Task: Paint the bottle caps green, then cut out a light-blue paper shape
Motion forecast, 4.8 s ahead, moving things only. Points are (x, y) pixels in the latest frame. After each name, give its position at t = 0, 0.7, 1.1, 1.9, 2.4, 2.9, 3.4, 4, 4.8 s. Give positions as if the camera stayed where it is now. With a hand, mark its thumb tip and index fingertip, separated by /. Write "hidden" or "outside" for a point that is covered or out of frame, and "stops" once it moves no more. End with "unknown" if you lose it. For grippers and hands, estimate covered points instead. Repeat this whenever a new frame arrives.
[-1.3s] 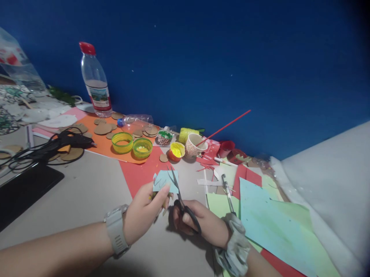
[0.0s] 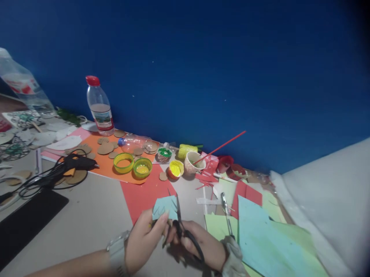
small light-blue paper with drawn outline: (165, 207) (165, 211) (166, 210) (168, 211) stops
left hand: (169, 209)/(165, 234) (170, 216)/(163, 240) (171, 214)/(164, 237) (172, 216)/(165, 237) (173, 218)/(166, 241) (174, 219)/(168, 245) (175, 218)/(167, 240) stops
right hand: (185, 238)/(170, 245) (189, 252)/(170, 252) (186, 251)/(170, 252) (186, 247)/(171, 249) (188, 248)/(170, 249) (188, 246)/(170, 250) (188, 245)/(176, 252) (187, 244)/(179, 251) (185, 244)/(180, 250)

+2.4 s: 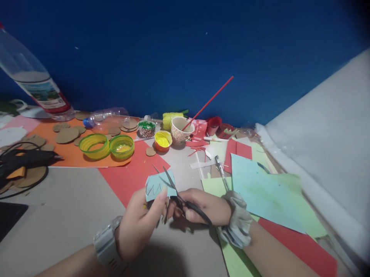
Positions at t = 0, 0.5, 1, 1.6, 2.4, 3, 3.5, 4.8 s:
right hand: (187, 214)/(169, 221) (187, 213)/(170, 221) (186, 212)/(176, 221) (185, 211)/(179, 220) (183, 212)/(180, 219) (183, 211)/(182, 219) (182, 210)/(180, 218) (182, 211)/(185, 217)

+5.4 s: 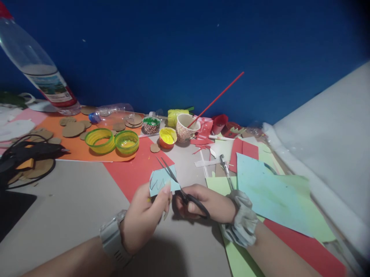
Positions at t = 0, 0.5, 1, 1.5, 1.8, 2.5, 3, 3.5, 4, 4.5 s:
black-handled scissors: (182, 191) (182, 192) (183, 191) (182, 193) (194, 168) (199, 175) (198, 173) (200, 172) (199, 182) (188, 181)
small light-blue paper with drawn outline: (164, 180) (164, 178) (165, 179) (143, 165) (160, 172) (176, 183) (177, 189) (175, 180) (178, 204) (155, 172)
left hand: (168, 185)/(163, 210) (166, 182)/(164, 209) (167, 183)/(164, 210) (152, 167)/(152, 196) (170, 178)/(163, 201) (171, 182)/(167, 208) (172, 180)/(166, 195) (155, 175)/(155, 193) (175, 195)/(172, 191) (156, 173)/(160, 185)
right hand: (187, 207)/(190, 214) (189, 208)/(186, 216) (189, 207)/(184, 216) (192, 212)/(180, 217) (181, 182)/(182, 184) (181, 190)/(185, 188) (183, 187)/(186, 188) (182, 183)/(186, 184) (185, 213)/(188, 201) (197, 194)/(174, 203)

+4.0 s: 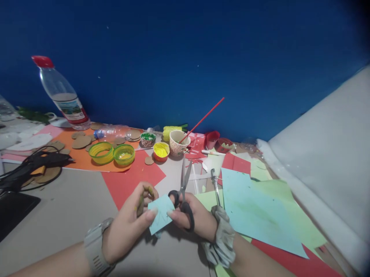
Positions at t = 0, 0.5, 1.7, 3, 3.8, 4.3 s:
black-handled scissors: (183, 193) (172, 191) (166, 204) (164, 205) stops
small light-blue paper with drawn outline: (161, 213) (145, 182) (151, 194) (149, 196) stops
left hand: (156, 202)/(158, 201) (145, 183)/(148, 194) (158, 194)/(155, 212) (153, 190)/(154, 213) (153, 192)/(153, 212) (150, 192)/(149, 212)
right hand: (165, 221)/(173, 212) (176, 203)/(159, 213) (169, 220)/(169, 227) (167, 221)/(164, 231) (166, 222)/(167, 231) (163, 225)/(162, 232)

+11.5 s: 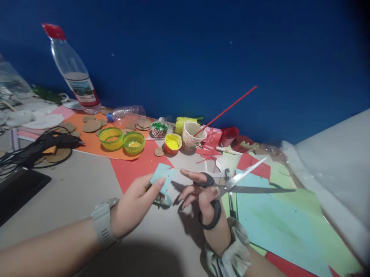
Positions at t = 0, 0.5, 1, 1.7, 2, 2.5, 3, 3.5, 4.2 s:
black-handled scissors: (223, 189) (212, 207) (202, 189) (199, 193) (200, 192) (196, 184) (177, 199) stops
small light-blue paper with drawn outline: (163, 178) (163, 179) (171, 192) (171, 190) (171, 189) (168, 185) (159, 178) (163, 183) (162, 186)
left hand: (167, 178)/(162, 194) (166, 178)/(163, 194) (165, 190)/(165, 205) (170, 186)/(174, 199) (172, 185)/(174, 198) (166, 185)/(164, 198) (161, 181)/(157, 194) (165, 185)/(160, 199) (166, 185)/(159, 201)
right hand: (202, 195)/(187, 179) (188, 208)/(179, 185) (180, 190)/(181, 192) (176, 193)/(181, 200) (177, 193)/(182, 200) (186, 196)/(176, 199) (177, 217)/(165, 219) (179, 219)/(165, 220) (178, 218)/(171, 224)

